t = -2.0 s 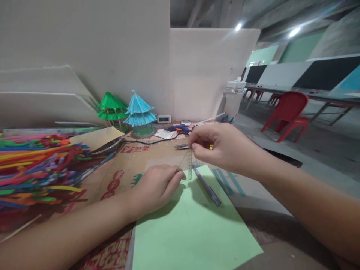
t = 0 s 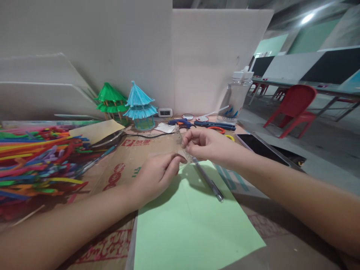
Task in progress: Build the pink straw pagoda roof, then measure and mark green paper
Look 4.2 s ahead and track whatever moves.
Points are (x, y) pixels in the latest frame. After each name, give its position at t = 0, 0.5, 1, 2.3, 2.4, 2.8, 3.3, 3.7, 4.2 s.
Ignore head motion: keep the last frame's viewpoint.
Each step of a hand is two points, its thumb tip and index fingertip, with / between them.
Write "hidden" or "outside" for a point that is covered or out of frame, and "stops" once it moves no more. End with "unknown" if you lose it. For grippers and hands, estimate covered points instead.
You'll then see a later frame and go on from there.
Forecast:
clear plastic set square: (181, 149) (181, 147) (182, 150) (184, 191) (187, 195) (179, 208) (179, 208) (180, 192) (181, 191)
silver-grey pen: (209, 181) (209, 181) (209, 181) (209, 181) (209, 181) (206, 181) (194, 169) (213, 186) (212, 189)
light green paper sheet: (193, 219) (193, 219) (193, 219) (193, 219) (193, 219) (193, 219) (187, 213) stops
left hand: (179, 159)/(185, 165) (180, 160)/(183, 168) (180, 157)/(185, 171) (179, 220)/(185, 214) (179, 223)/(191, 214) (172, 193)/(169, 171) (159, 170)/(166, 165) (180, 225)/(185, 206) (175, 218)/(182, 205)
right hand: (186, 153)/(185, 148) (185, 155)/(187, 149) (181, 154)/(185, 149) (198, 167)/(191, 163) (200, 169)/(191, 162) (201, 167)/(195, 170) (200, 162)/(194, 155) (193, 184)/(193, 182) (193, 188)/(192, 187)

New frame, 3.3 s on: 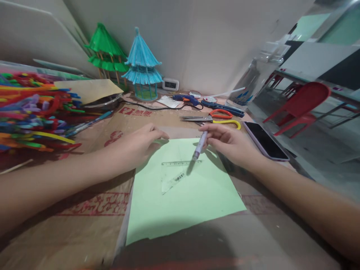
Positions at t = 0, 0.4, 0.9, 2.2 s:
clear plastic set square: (175, 173) (181, 167) (181, 166) (172, 156)
silver-grey pen: (200, 146) (219, 165) (215, 168) (207, 155)
light green paper sheet: (183, 186) (185, 185) (185, 185) (181, 173)
left hand: (159, 143)/(167, 140) (178, 195)/(183, 180) (173, 189)/(180, 178) (168, 141)/(168, 140)
right hand: (205, 141)/(199, 133) (195, 161)/(194, 159) (193, 165)/(192, 164) (192, 148)/(189, 150)

